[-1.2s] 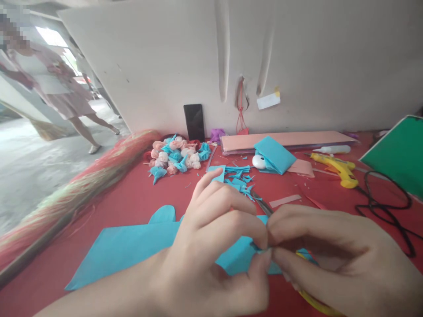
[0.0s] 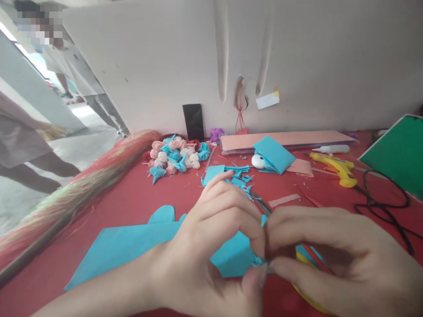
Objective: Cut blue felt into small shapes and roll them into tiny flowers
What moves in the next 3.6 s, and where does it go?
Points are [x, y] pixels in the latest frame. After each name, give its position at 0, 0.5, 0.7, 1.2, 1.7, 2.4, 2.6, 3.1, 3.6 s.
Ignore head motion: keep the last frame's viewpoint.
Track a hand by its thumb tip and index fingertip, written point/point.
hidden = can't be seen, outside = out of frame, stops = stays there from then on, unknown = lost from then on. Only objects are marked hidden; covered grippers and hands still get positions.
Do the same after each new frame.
small rolled blue felt flower: [264, 262] [263, 265] [263, 263] [259, 251] [260, 253] [271, 246] [271, 245] [270, 243] [273, 240]
left hand: [254, 256]/[266, 262] [258, 260]/[266, 269] [257, 258]/[268, 268] [246, 251]/[262, 260] [249, 249]/[265, 257] [275, 257]/[272, 249] [267, 249]/[273, 246] [258, 237]/[270, 245] [264, 245]/[281, 241]
right hand: [261, 253]/[256, 265] [260, 266]/[263, 282] [256, 254]/[257, 266] [258, 249]/[252, 261] [256, 251]/[257, 266] [312, 274]/[276, 240] [310, 271]/[291, 247] [300, 254]/[268, 236] [285, 235]/[280, 243]

